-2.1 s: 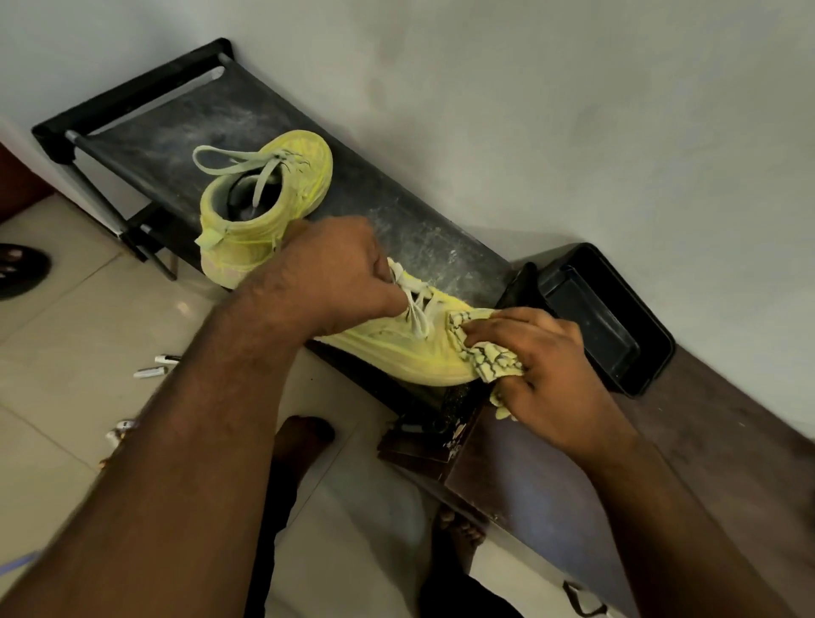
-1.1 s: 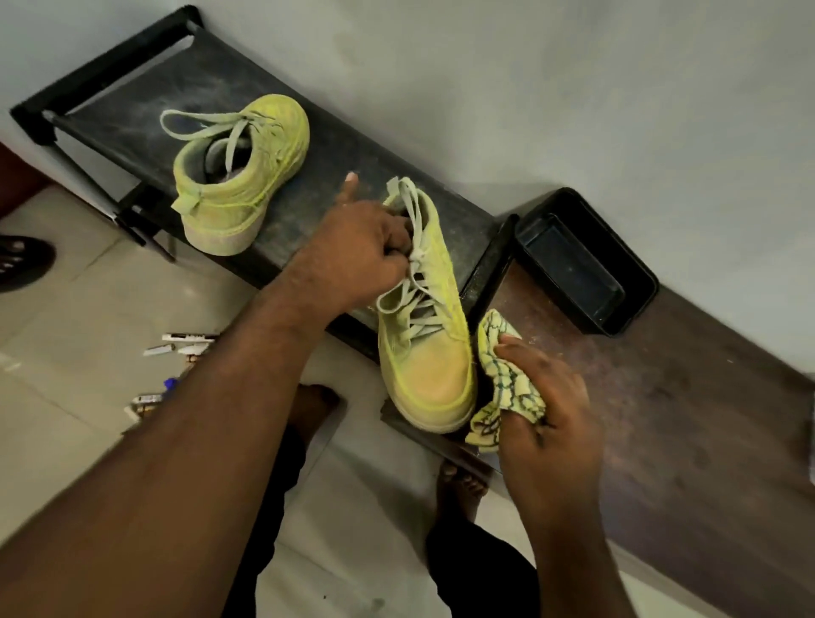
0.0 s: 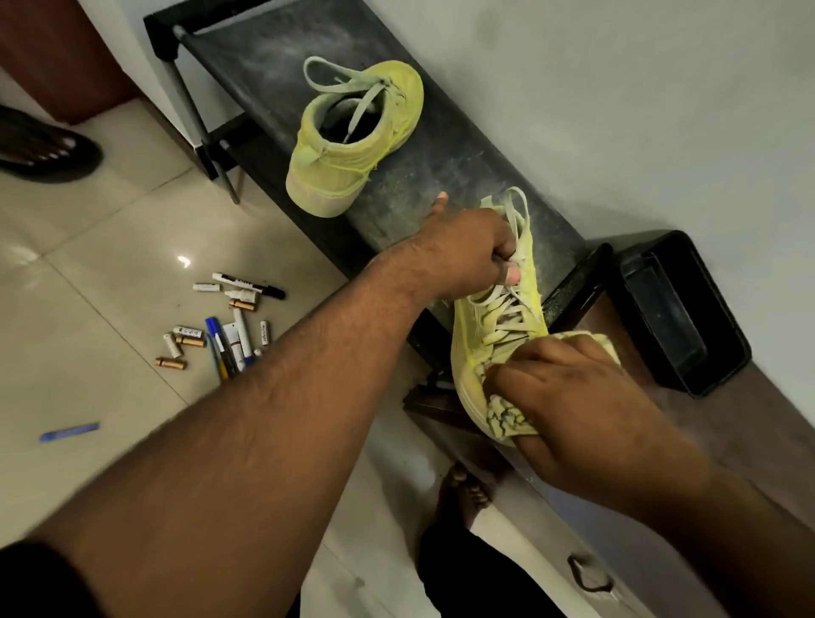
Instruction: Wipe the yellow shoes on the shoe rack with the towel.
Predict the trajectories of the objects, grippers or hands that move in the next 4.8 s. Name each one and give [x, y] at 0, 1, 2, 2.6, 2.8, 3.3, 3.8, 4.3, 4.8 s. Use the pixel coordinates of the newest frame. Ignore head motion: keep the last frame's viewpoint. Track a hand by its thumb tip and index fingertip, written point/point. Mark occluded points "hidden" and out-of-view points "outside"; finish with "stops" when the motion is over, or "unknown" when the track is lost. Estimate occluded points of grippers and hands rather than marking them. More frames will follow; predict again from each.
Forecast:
yellow sneaker: [499, 316] [497, 319] [496, 313] [500, 309] [500, 285] [493, 295] [496, 307] [504, 313] [513, 316]
yellow checked towel: [535, 382] [530, 390] [511, 410] [537, 400] [508, 325] [520, 340] [545, 345] [565, 350] [581, 378]
left hand: [519, 270]/[489, 272] [519, 267]/[487, 271] [517, 269]/[483, 270] [516, 262]/[483, 267] [511, 264]/[477, 260] [512, 258]/[489, 264] [509, 259]/[489, 266] [512, 257]/[492, 266] [544, 249]/[530, 268]
right hand: [503, 426]/[493, 394] [523, 407]/[515, 379] [508, 438]/[491, 408] [493, 493]/[488, 485] [452, 383]/[454, 387] [496, 401]/[475, 383] [540, 404]/[505, 377] [562, 397]/[529, 356] [574, 382]/[579, 335]

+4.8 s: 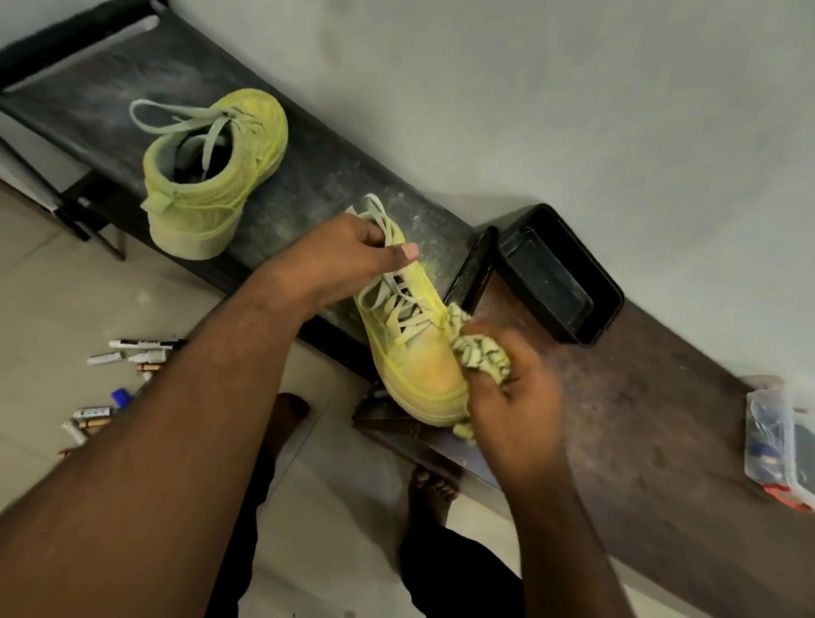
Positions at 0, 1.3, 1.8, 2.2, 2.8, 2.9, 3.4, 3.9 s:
yellow sneaker: [407, 316] [392, 316] [404, 336] [407, 361] [401, 361] [398, 359] [404, 362] [408, 362]
yellow checked towel: [474, 359] [453, 421] [444, 387] [452, 302] [450, 321] [453, 353] [453, 293] [459, 321]
left hand: [418, 248]/[412, 267] [367, 234]/[371, 243] [400, 262]/[403, 286] [422, 284]/[430, 296] [413, 284]/[421, 295] [418, 282]/[428, 292] [423, 280]/[426, 297] [425, 280]/[433, 291]
right hand: [470, 364]/[462, 320] [418, 434]/[435, 353] [429, 423]/[428, 333] [445, 332]/[456, 261] [460, 366]/[429, 302] [458, 399]/[425, 338] [458, 328]/[456, 262] [455, 341]/[457, 290]

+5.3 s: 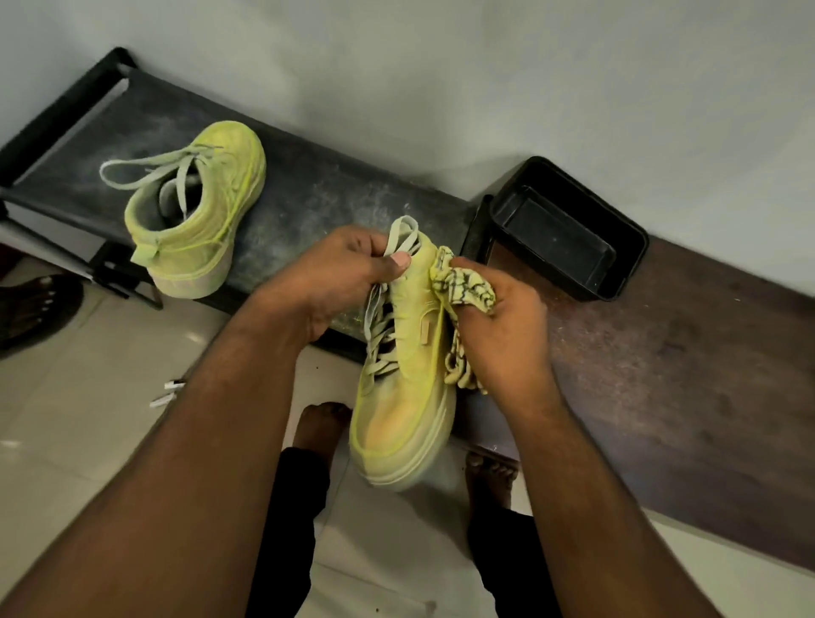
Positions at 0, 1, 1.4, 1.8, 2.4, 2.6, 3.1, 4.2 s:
yellow sneaker: [410, 354] [374, 341] [378, 343] [361, 355] [366, 363] [380, 362] [373, 361] [355, 345]
yellow checked towel: [461, 299] [453, 277] [453, 279] [398, 301] [412, 301] [418, 288] [410, 293] [388, 324]
left hand: [407, 260]/[421, 278] [392, 229]/[403, 263] [390, 229]/[395, 262] [378, 204]/[396, 247] [393, 184]/[396, 242] [374, 204]/[392, 259] [342, 168]/[407, 281] [344, 269]/[333, 276]
right hand: [462, 300]/[446, 254] [456, 318]/[432, 267] [448, 318]/[427, 262] [389, 331]/[394, 266] [389, 345]/[387, 270] [399, 308]/[414, 245] [396, 323]/[400, 250] [367, 347]/[355, 306]

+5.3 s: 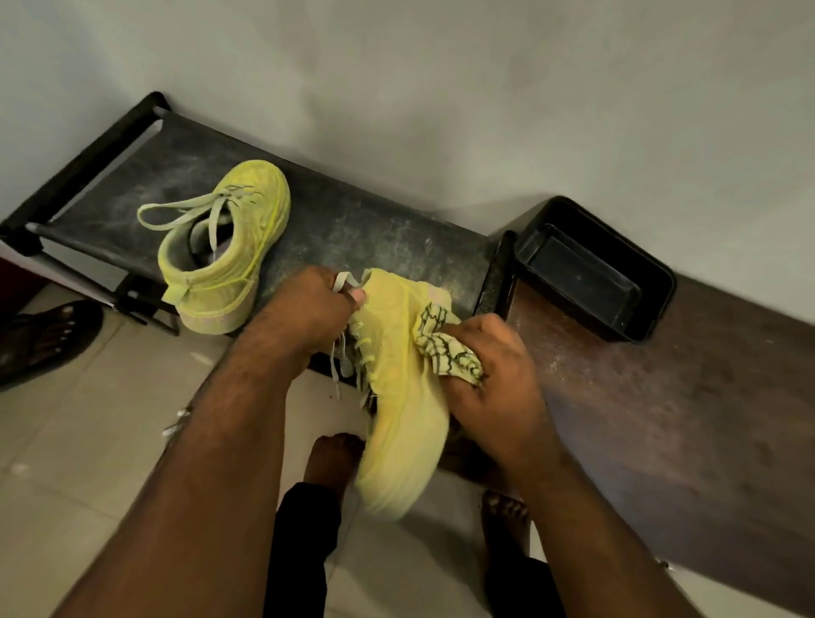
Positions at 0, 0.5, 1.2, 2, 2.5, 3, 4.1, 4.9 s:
yellow sneaker: [402, 376] [395, 361] [343, 359] [360, 357] [358, 360] [366, 355] [375, 355] [365, 332]
yellow checked towel: [446, 344] [476, 369] [458, 328] [470, 316] [437, 331] [470, 320] [521, 329] [469, 304]
left hand: [361, 282]/[361, 287] [371, 285]/[380, 299] [369, 291]/[373, 299] [409, 276]/[381, 299] [405, 276]/[382, 296] [408, 276]/[384, 298] [405, 271]/[403, 292] [387, 238]/[378, 264]
right hand: [440, 359]/[430, 332] [468, 354]/[461, 334] [469, 376]/[436, 322] [473, 344]/[464, 297] [422, 373]/[402, 332] [475, 358]/[463, 298] [513, 329]/[503, 311] [451, 323]/[464, 274]

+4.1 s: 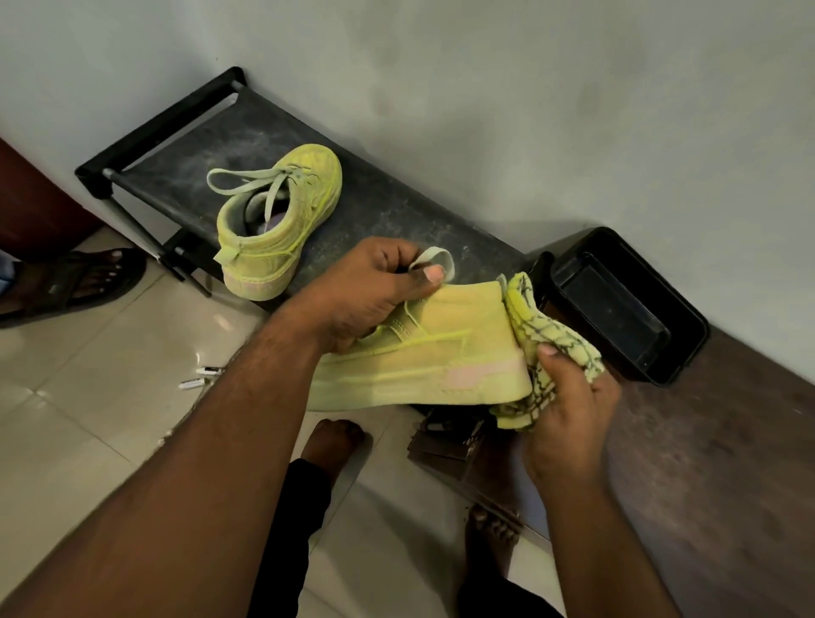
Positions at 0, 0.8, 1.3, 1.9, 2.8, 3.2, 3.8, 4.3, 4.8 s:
yellow sneaker: [401, 347] [395, 323] [405, 325] [399, 317] [407, 319] [401, 335] [406, 322] [407, 335] [404, 343]
yellow checked towel: [548, 348] [501, 315] [523, 305] [573, 317] [450, 373] [494, 334] [388, 403] [537, 343] [441, 355]
left hand: [444, 272]/[439, 292] [433, 239]/[419, 261] [442, 247]/[431, 271] [418, 245]/[412, 266] [427, 255]/[406, 272] [439, 267]/[427, 276] [426, 258]/[411, 262] [438, 271]/[430, 271] [450, 276]/[428, 278]
right hand: [538, 347]/[533, 327] [480, 330]/[500, 285] [499, 323]/[535, 279] [570, 304]/[592, 273] [444, 362]/[426, 343] [493, 357]/[496, 294] [372, 411]/[371, 380] [524, 326]/[534, 288] [430, 356]/[416, 316]

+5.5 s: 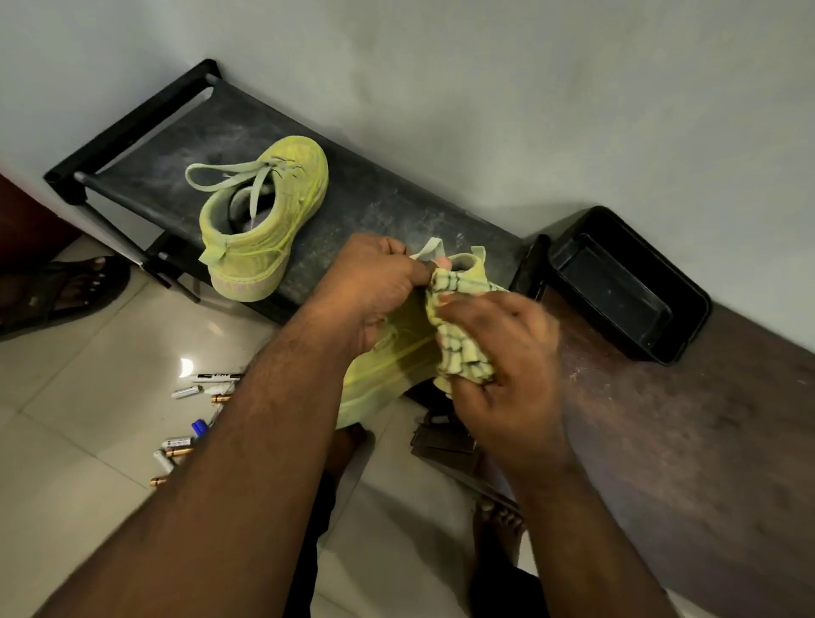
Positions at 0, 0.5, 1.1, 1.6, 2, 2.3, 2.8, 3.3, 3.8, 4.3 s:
yellow sneaker: [410, 338] [407, 332] [424, 321] [443, 307] [429, 291] [431, 276] [459, 276] [444, 308] [410, 304] [410, 309]
yellow checked towel: [461, 329] [514, 319] [557, 327] [548, 337] [517, 329] [521, 317] [532, 306] [525, 323] [494, 326] [605, 376]
left hand: [449, 267]/[430, 278] [442, 272]/[425, 280] [447, 252]/[428, 267] [483, 291]/[479, 291] [487, 286]/[492, 276] [466, 263]/[482, 253] [483, 279]/[509, 263] [469, 322]/[494, 312] [445, 337]/[462, 334] [479, 313]/[449, 327]
right hand: [459, 356]/[441, 301] [513, 335]/[503, 276] [545, 301]/[545, 281] [537, 322]/[539, 294] [514, 334]/[522, 286] [516, 347]/[525, 275] [515, 344]/[522, 270] [510, 306]/[512, 282] [490, 310]/[492, 284] [654, 364]/[629, 342]

